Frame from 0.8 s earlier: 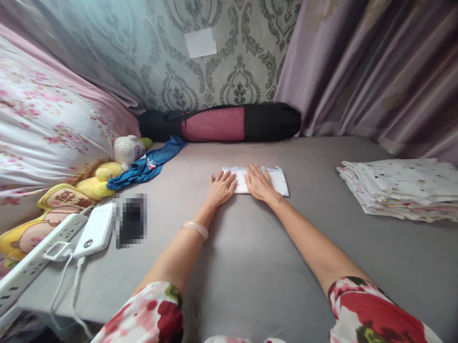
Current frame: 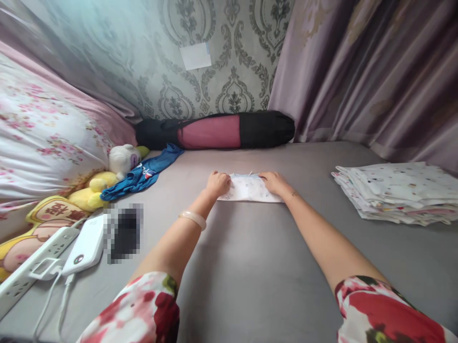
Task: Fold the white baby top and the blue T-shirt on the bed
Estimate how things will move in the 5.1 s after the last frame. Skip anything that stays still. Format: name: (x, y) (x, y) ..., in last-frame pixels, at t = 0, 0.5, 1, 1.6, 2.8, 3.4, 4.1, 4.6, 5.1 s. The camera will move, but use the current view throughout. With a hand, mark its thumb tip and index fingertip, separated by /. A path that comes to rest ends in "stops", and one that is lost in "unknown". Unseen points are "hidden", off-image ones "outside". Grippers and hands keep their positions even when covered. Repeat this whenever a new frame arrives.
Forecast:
white patterned baby top: (249, 188) (251, 188) (251, 188) (250, 187) (249, 206) stops
left hand: (228, 181)/(229, 184) (227, 179)/(231, 175) (231, 181)/(231, 179) (225, 176)/(229, 173) (216, 212)/(226, 207) (232, 203)/(237, 198) (247, 202)/(247, 192) stops
right hand: (263, 178)/(257, 176) (264, 178)/(265, 173) (265, 178)/(265, 175) (267, 175)/(266, 172) (282, 210)/(272, 207) (269, 207)/(258, 199) (249, 204)/(247, 191) stops

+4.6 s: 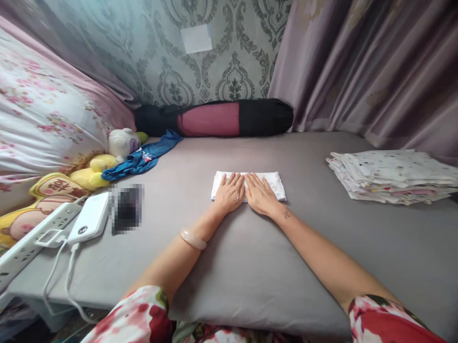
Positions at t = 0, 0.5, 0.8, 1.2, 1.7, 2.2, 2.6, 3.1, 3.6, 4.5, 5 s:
left hand: (243, 186)/(245, 176) (244, 186)/(243, 176) (241, 184)/(238, 175) (241, 184)/(237, 176) (237, 183)/(233, 175) (232, 180)/(230, 173) (231, 182)/(227, 175) (224, 179)/(220, 172) (226, 177)/(224, 171) (226, 177)/(228, 172) (218, 176)/(221, 172)
right hand: (247, 189)/(244, 175) (249, 188)/(248, 175) (252, 186)/(253, 175) unknown

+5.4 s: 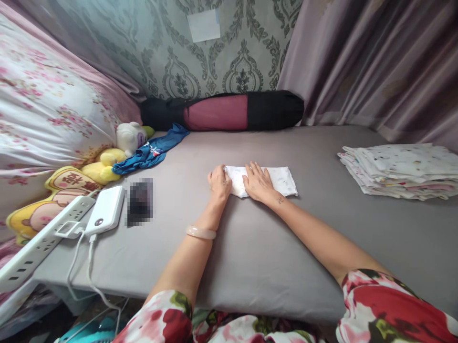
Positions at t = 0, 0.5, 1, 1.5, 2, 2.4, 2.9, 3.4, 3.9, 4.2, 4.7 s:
left hand: (223, 172)/(227, 166) (219, 172)/(223, 166) (217, 171)/(221, 165) (214, 164)/(220, 164) (223, 165)/(227, 166) (245, 178)/(248, 172) (246, 178)/(248, 172) (248, 180)/(250, 176) (224, 172)/(224, 173) (222, 175)/(222, 178) (224, 173)/(225, 180)
right hand: (244, 176)/(247, 166) (240, 176)/(242, 166) (235, 179)/(239, 168) (225, 179)/(227, 168) (235, 177)/(237, 166) (253, 178)/(254, 168) (256, 177)/(259, 167) (259, 179)/(264, 170) (289, 167)/(284, 166) (296, 172)/(292, 175) (293, 172)/(291, 177)

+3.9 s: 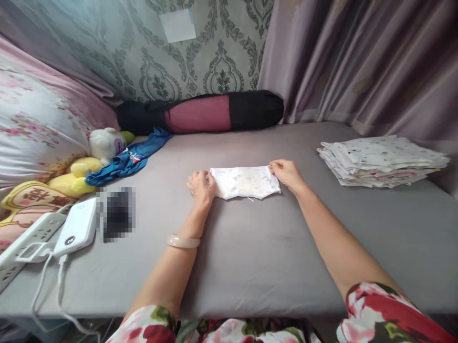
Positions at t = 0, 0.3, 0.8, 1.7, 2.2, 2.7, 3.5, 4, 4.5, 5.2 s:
white patterned baby top: (245, 182) (244, 182) (245, 181) (255, 175) (330, 154) (399, 132) (406, 134) (397, 138) (379, 146) (387, 146)
left hand: (209, 174)/(209, 175) (207, 177)/(208, 180) (209, 175)/(211, 182) (229, 170)/(223, 172) (295, 147)/(289, 152) (349, 133)/(345, 137) (358, 143)/(353, 146) (353, 150)/(352, 153) (309, 158)/(306, 161) (230, 165)/(228, 164)
right hand: (273, 165)/(267, 164) (280, 170)/(276, 172) (276, 170)/(275, 175) (280, 171)/(285, 173) (356, 145)/(358, 148) (429, 121)/(425, 120) (447, 114)/(438, 120) (435, 119)/(432, 127) (403, 134)/(408, 139) (398, 137)/(398, 143)

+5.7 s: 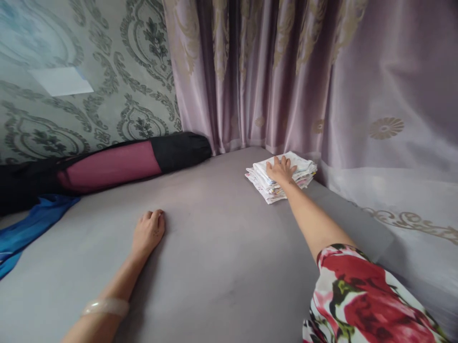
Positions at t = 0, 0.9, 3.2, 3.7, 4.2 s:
blue Pepsi T-shirt: (29, 229) (29, 229) (29, 229) (15, 241) hidden
right hand: (269, 162)/(275, 158) (255, 176)/(255, 166) (189, 222)/(193, 210) stops

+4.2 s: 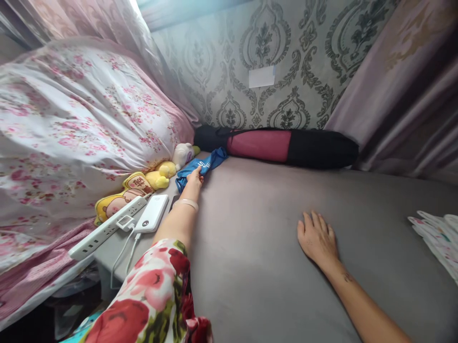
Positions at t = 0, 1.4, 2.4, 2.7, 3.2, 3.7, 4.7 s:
blue Pepsi T-shirt: hidden (233, 168) (288, 231) (289, 231) (294, 230) (294, 236) (296, 233)
right hand: (302, 223)/(306, 214) (303, 223)/(305, 213) (332, 212)/(333, 200) (321, 226)/(315, 209) (348, 220)/(346, 218) (341, 237)/(337, 225) (345, 207)/(340, 205)

